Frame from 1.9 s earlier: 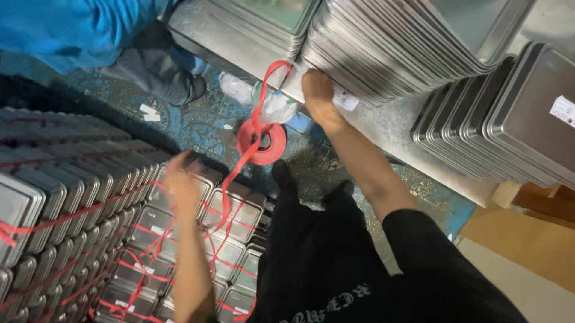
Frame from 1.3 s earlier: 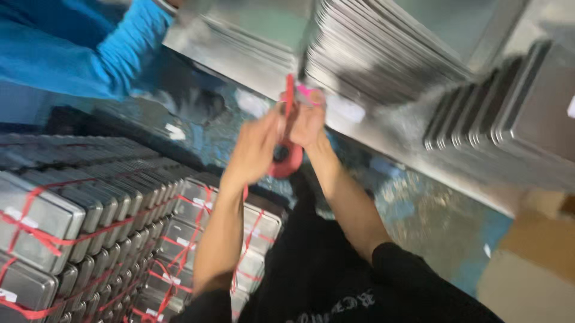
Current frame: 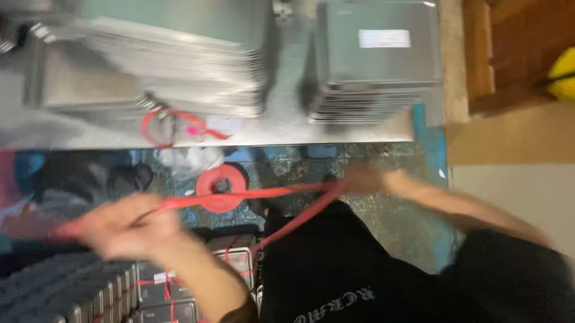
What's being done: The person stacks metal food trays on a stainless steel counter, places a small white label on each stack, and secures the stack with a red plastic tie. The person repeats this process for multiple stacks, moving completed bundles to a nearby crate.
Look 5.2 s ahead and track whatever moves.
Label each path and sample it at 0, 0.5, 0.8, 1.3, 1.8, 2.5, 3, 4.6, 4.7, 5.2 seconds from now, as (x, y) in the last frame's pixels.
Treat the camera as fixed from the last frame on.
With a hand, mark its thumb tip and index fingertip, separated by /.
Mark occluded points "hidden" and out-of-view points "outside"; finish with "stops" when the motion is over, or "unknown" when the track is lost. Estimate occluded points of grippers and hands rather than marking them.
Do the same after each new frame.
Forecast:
red plastic tie: (243, 195) (443, 110) (444, 42) (282, 56) (277, 93) (289, 36) (444, 51) (382, 60) (385, 52) (349, 72)
labeled stack of lidded metal trays: (377, 54) (377, 54) (377, 54) (349, 86) (349, 81) (366, 56) (387, 66) (387, 66) (387, 66) (382, 63)
left hand: (80, 227)/(107, 230) (423, 85)/(432, 92) (324, 33)/(316, 42) (280, 69)/(278, 72) (294, 84)/(291, 80) (322, 66)/(300, 67) outside (376, 39)/(375, 37) (379, 35)/(378, 33) (357, 62)/(364, 7)
right hand: (345, 193)/(347, 195) (421, 163)/(421, 164) (561, 31)/(555, 44) (388, 64)/(385, 67) (383, 89)/(379, 89) (416, 61)/(413, 66) (472, 4)/outside (371, 106)/(376, 123) (364, 121)/(372, 134) (390, 198)/(380, 190)

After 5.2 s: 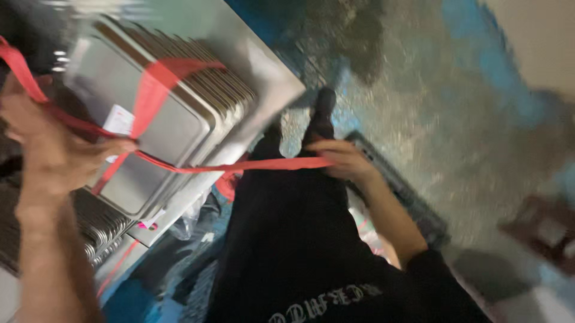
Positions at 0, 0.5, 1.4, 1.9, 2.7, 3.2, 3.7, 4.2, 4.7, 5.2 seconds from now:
red plastic tie: (144, 148) (180, 140) (128, 124) (112, 142) (154, 136) (127, 184) (163, 152) (147, 157) (157, 143) (174, 135)
labeled stack of lidded metal trays: (148, 121) (156, 125) (133, 122) (138, 119) (138, 119) (141, 169) (154, 140) (142, 152) stops
left hand: (133, 142)/(61, 100) (155, 157)/(81, 109) (120, 121)/(99, 116) (129, 148)/(99, 120) (138, 129)/(132, 125) (137, 169)/(106, 161) (108, 132)/(84, 127) (184, 175)/(182, 189) (148, 141)/(148, 139) (181, 116)/(179, 120)
right hand: (324, 155)/(312, 151) (257, 58)/(262, 73) (167, 140)/(170, 154) (130, 167)/(149, 169) (130, 122)/(128, 114) (95, 172)/(133, 164) (191, 187)/(204, 178) (188, 169)/(189, 168) (164, 139)/(186, 135) (164, 158)/(145, 158)

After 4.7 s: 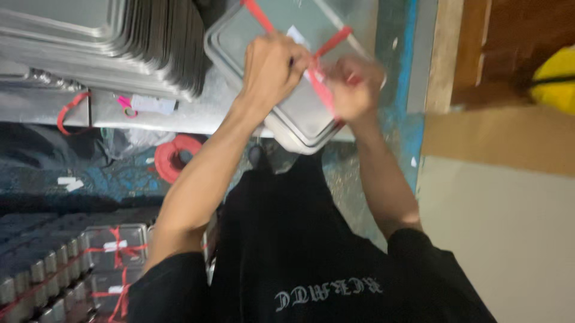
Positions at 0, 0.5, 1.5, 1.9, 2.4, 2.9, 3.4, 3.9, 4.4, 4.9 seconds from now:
red plastic tie: (313, 70) (334, 70) (322, 80) (324, 47) (310, 71) (298, 63) (304, 57) (338, 55) outside (241, 163)
labeled stack of lidded metal trays: (292, 63) (292, 63) (292, 63) (292, 63) (292, 63) (292, 63) (292, 63) (296, 66) (285, 36) (260, 216)
left hand: (304, 62)/(307, 61) (319, 74)/(312, 74) (313, 61)/(313, 56) (307, 63)/(309, 53) (300, 98)/(295, 79) (284, 102)/(273, 105) (294, 104)/(296, 107) (285, 147)/(269, 119) (298, 247)/(299, 246) (364, 248)/(366, 243)
right hand: (325, 73)/(345, 87) (320, 82)/(318, 69) (328, 32)/(331, 32) (316, 77)/(315, 60) (319, 80)/(317, 68) (350, 4)/(354, 7) outside outside (279, 24)/(282, 6) (253, 224)/(248, 217)

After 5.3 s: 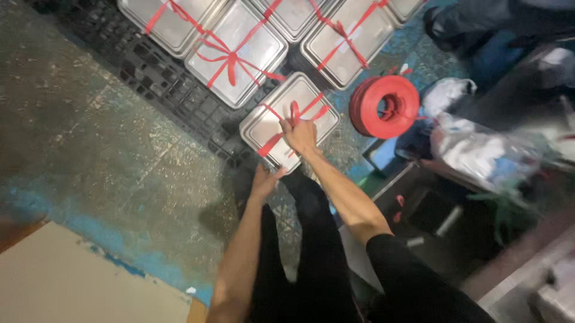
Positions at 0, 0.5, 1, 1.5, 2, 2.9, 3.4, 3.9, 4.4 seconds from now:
red plastic tie: (293, 118) (288, 103) (298, 102) stops
labeled stack of lidded metal trays: (289, 121) (290, 98) (298, 99) stops
bunch of metal tray lids: hidden hidden hidden outside outside outside outside outside (431, 322)
left hand: (293, 163)/(279, 148) (291, 119)/(276, 128) (221, 205)/(207, 210) (441, 272)/(434, 257) outside outside outside outside outside/(469, 322)
right hand: (277, 117)/(284, 122) (273, 102)/(274, 87) (341, 279)/(343, 272) outside outside outside outside outside outside

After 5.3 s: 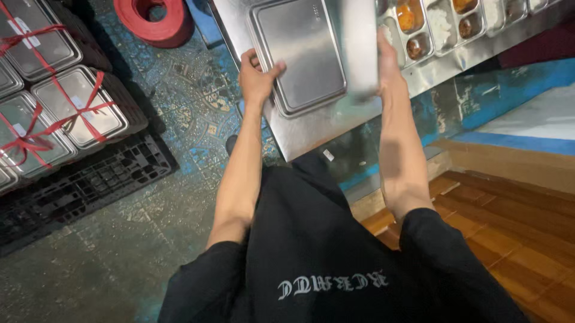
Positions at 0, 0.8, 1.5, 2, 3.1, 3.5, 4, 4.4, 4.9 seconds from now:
bunch of metal tray lids: (359, 45) (395, 78) (364, 61) (284, 43) (475, 83) (413, 49) (392, 26) (283, 41) (269, 37)
metal compartment food tray: (406, 31) (363, 23) (366, 65) (292, 48) (316, 44) (316, 44) (316, 44) hidden hidden
metal compartment food tray: (456, 22) (456, 22) (456, 22) (456, 22) (456, 22) outside (404, 35) (307, 50) (298, 55)
left hand: (279, 53)/(260, 45) (364, 19)/(350, 9) (359, 47)/(333, 50) (271, 24)/(252, 23) (425, 8)/outside (403, 11)/outside (389, 24)/(360, 23) (270, 28)/(249, 21) (248, 20)/(245, 22)
right hand: (377, 15)/(350, 22) (436, 67)/(422, 75) (413, 56)/(404, 44) (326, 35)/(343, 32) (476, 85)/(464, 84) (457, 36)/(455, 47) (432, 27)/(423, 14) (333, 36)/(338, 17) (332, 13)/(330, 17)

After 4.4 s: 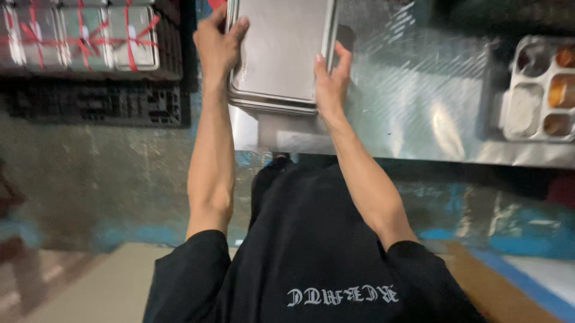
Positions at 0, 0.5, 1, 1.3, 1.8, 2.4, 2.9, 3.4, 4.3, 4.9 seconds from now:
bunch of metal tray lids: (282, 47) (274, 39) (471, 180) (503, 207) (441, 97) (279, 30) (284, 31) (298, 19) (298, 19) hidden
metal compartment food tray: (542, 88) (542, 88) (542, 88) (540, 94) (451, 97) (284, 34) (292, 27) (292, 27) (292, 27) hidden
bunch of metal tray lids: hidden hidden hidden hidden hidden hidden outside outside (474, 192) outside
left hand: (248, 20)/(236, 7) (230, 4)/(238, 9) (468, 122)/(465, 120) (535, 77)/(530, 66) (429, 81)/(421, 77) (242, 1)/outside (300, 38)/outside (327, 62)/(316, 4) (487, 168)/(495, 169) (559, 73)/(551, 66)
right hand: (318, 58)/(335, 45) (320, 36)/(328, 43) (452, 161)/(434, 160) (516, 212)/(496, 196) (491, 90)/(485, 98) (329, 65)/(335, 41) outside outside (452, 195)/(440, 182) outside

